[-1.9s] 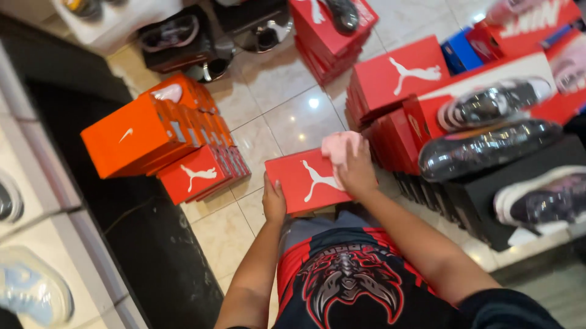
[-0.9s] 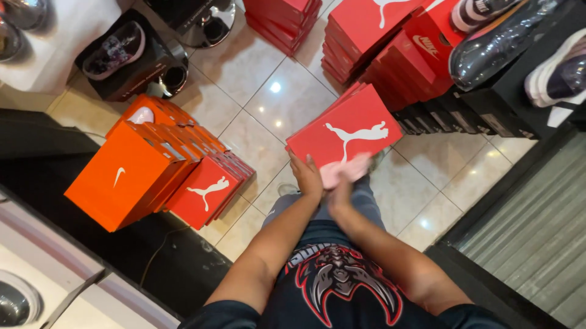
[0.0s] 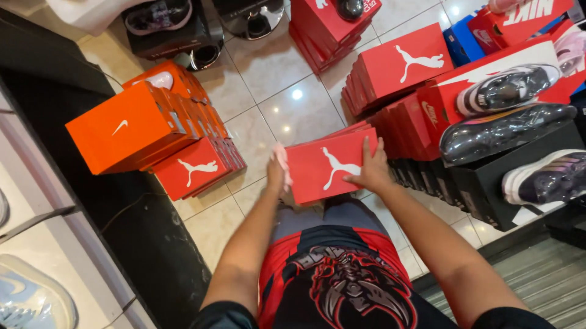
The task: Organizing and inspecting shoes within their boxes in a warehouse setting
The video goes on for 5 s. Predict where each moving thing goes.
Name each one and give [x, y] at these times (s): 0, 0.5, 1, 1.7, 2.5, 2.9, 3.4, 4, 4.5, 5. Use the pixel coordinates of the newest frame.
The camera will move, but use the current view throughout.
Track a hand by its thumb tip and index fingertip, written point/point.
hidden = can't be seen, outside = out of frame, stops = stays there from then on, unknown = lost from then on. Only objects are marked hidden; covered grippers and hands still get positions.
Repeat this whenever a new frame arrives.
pink cloth: [282, 166] [283, 184] [269, 190] [363, 207] [263, 185] [287, 181] [283, 187] [161, 212] [152, 198] [195, 197]
red Puma shoebox: [331, 166] [326, 166] [334, 183] [335, 178] [340, 176] [330, 158] [326, 160] [192, 179] [182, 171] [179, 169]
left hand: [276, 154]/[286, 163] [283, 175]/[279, 166] [267, 186]/[267, 173] [372, 229]/[378, 210] [269, 212]/[278, 197] [295, 171]/[283, 158] [298, 166]/[286, 169] [161, 189]/[167, 196] [159, 181]/[159, 188] [184, 192]/[194, 191]
right hand: [341, 181]/[366, 137] [340, 176]/[369, 135] [394, 217]/[400, 211] [390, 228]/[395, 204] [413, 201]/[404, 187] [370, 157]/[377, 146] [360, 153]/[366, 154] [222, 168]/[232, 162] [203, 160]/[217, 158] [222, 199]/[224, 181]

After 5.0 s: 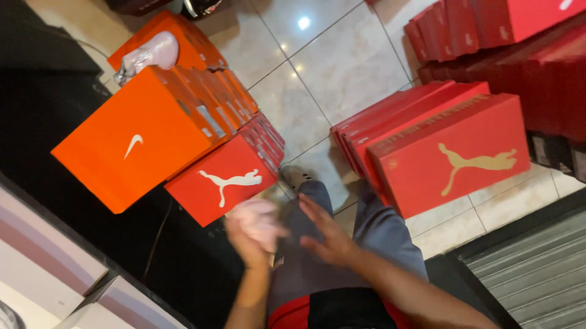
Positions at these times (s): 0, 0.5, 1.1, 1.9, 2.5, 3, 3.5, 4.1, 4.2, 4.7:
pink cloth: [256, 222] [507, 166] [473, 148] [443, 167] [433, 172] [443, 168] [439, 165] [384, 145] [384, 203] [399, 236]
red Puma shoebox: [540, 14] [540, 14] [540, 14] [540, 14] outside outside outside outside [511, 140] [460, 170]
left hand: [240, 218]/[252, 214] [418, 180]/[399, 155] [396, 167]/[372, 149] [355, 153]/[350, 140] outside outside outside outside [543, 115]/[526, 97] [428, 157]/[415, 133]
right hand: [304, 238]/[299, 208] [504, 187]/[515, 169] [457, 177]/[461, 147] [425, 181]/[433, 153] [422, 185]/[432, 166] [427, 174]/[443, 160] [422, 168]/[437, 156] [364, 145]/[374, 148] [367, 178]/[377, 176] [420, 219]/[398, 241]

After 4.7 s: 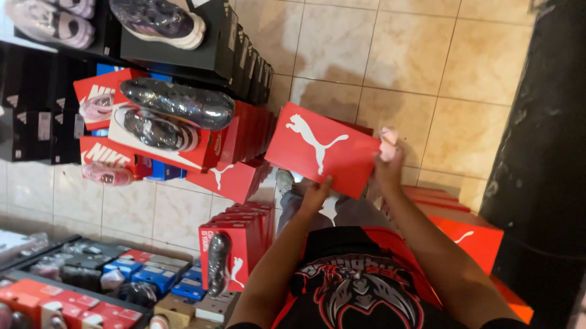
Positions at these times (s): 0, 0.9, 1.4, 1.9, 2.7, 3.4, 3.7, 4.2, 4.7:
pink cloth: [389, 143] [350, 122] [312, 134] [331, 175] [289, 190] [278, 120] [260, 159] [360, 219] [304, 196]
red Puma shoebox: [322, 151] [320, 147] [328, 152] [323, 147] [317, 146] [312, 147] [313, 144] [316, 146] [308, 147]
left hand: [333, 177]/[325, 179] [287, 150]/[275, 132] [284, 150]/[279, 131] [293, 145]/[282, 125] [287, 168]/[279, 138] [279, 112]/[286, 105] [263, 149]/[255, 140] [318, 181]/[318, 176] [296, 177]/[300, 169]
right hand: [368, 146]/[393, 135] [332, 126]/[340, 117] [312, 156]/[312, 135] [330, 194]/[323, 174] [304, 182]/[302, 181] [315, 177]/[337, 147] [313, 174]/[338, 145] [330, 179]/[339, 147] [334, 187]/[336, 155]

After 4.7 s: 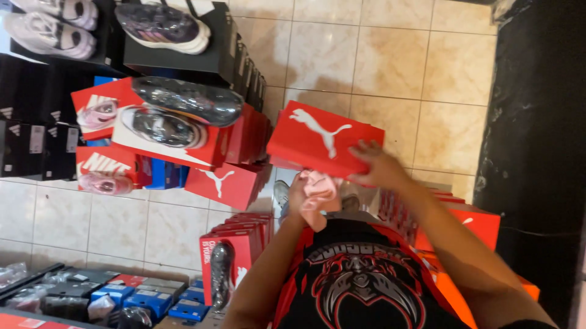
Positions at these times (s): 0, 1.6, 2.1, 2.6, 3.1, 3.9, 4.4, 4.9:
pink cloth: [317, 195] [377, 103] [261, 192] [270, 169] [313, 190] [397, 189] [386, 183] [375, 200]
red Puma shoebox: [325, 140] [337, 113] [330, 141] [327, 144] [381, 161] [425, 172] [420, 167] [400, 180]
left hand: [308, 175]/[311, 168] [384, 121]/[395, 113] [246, 154]/[255, 180] [290, 149]/[281, 142] [344, 159]/[323, 148] [408, 172]/[401, 168] [397, 167]/[392, 159] [383, 181]/[373, 178]
right hand: [351, 178]/[351, 147] [391, 112]/[400, 93] [382, 180]/[377, 155] [344, 175]/[375, 164] [405, 200]/[420, 187] [449, 182]/[451, 182] [447, 174]/[448, 172] [426, 188]/[436, 182]

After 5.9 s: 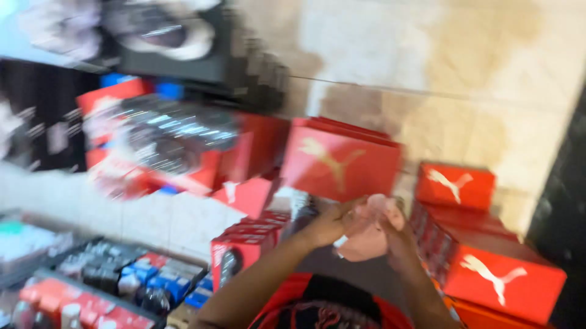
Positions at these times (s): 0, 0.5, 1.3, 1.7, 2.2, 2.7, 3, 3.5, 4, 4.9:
pink cloth: [371, 228] [301, 215] [416, 290] outside outside outside outside outside outside [584, 316]
plastic-wrapped black sneaker with orange stripe: [179, 123] [199, 113] [383, 281] outside outside outside hidden outside outside hidden
left hand: [359, 202]/[369, 194] [217, 144]/[232, 92] [368, 233]/[385, 193] outside/[454, 260] outside/[476, 278] outside/[441, 273] outside/[430, 211] [402, 239]/[413, 184] outside/[330, 314] outside
right hand: [380, 215]/[384, 208] [308, 202]/[325, 177] [399, 292]/[434, 241] outside/[473, 328] outside outside outside/[507, 288] outside/[442, 294] outside outside/[547, 277]

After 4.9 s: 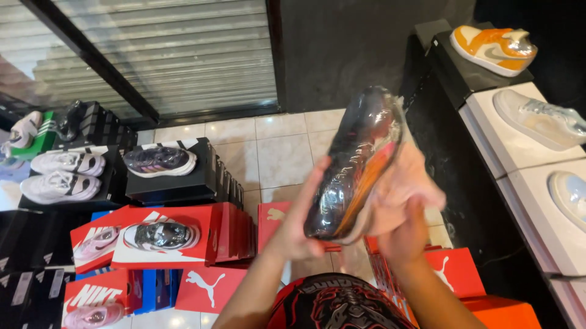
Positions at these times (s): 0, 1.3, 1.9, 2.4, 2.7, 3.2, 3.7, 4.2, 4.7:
pink cloth: [405, 183] [364, 237] [425, 284] [468, 295] [461, 295] [481, 293] [484, 257] [329, 201] [281, 208]
plastic-wrapped black sneaker with orange stripe: [357, 166] [347, 174] [410, 259] [431, 261] [437, 270] [448, 268] [445, 270] [445, 270] hidden
left hand: [326, 236]/[312, 162] [310, 213]/[317, 177] [400, 248]/[402, 225] [390, 242]/[385, 239] [403, 262]/[396, 256] [415, 268]/[409, 255] [408, 269]/[403, 263] [277, 236]/[274, 233] [232, 308]/[228, 307]
right hand: [412, 202]/[389, 179] [343, 258]/[344, 240] [439, 273]/[413, 256] [478, 274]/[469, 278] [475, 276]/[473, 276] [504, 282]/[504, 283] [492, 248]/[503, 247] [318, 222]/[333, 196] [291, 221]/[288, 219]

